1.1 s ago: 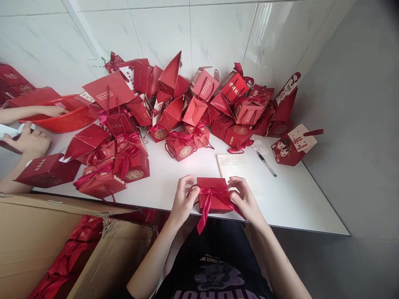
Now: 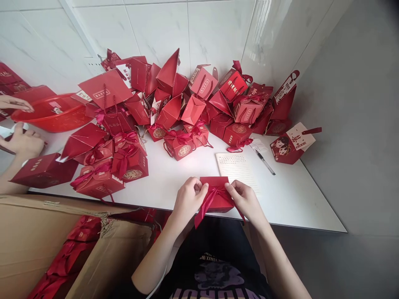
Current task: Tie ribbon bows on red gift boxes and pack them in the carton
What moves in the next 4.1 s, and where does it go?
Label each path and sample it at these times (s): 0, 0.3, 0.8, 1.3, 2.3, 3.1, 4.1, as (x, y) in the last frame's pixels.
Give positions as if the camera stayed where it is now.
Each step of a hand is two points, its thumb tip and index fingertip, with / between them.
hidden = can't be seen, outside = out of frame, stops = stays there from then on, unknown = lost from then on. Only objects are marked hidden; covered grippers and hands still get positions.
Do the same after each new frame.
red gift box with ribbon bow: (216, 194) (215, 193) (216, 193) (207, 172) (215, 186) stops
left hand: (206, 183)/(200, 192) (204, 186)/(200, 194) (206, 188)/(202, 192) (206, 195)/(211, 199) (223, 221)/(228, 231) (227, 219)/(234, 233) (225, 222)/(234, 234)
right hand: (226, 182)/(232, 195) (226, 182)/(231, 191) (224, 212)/(230, 173) (207, 195)/(242, 156) (213, 211)/(260, 169) stops

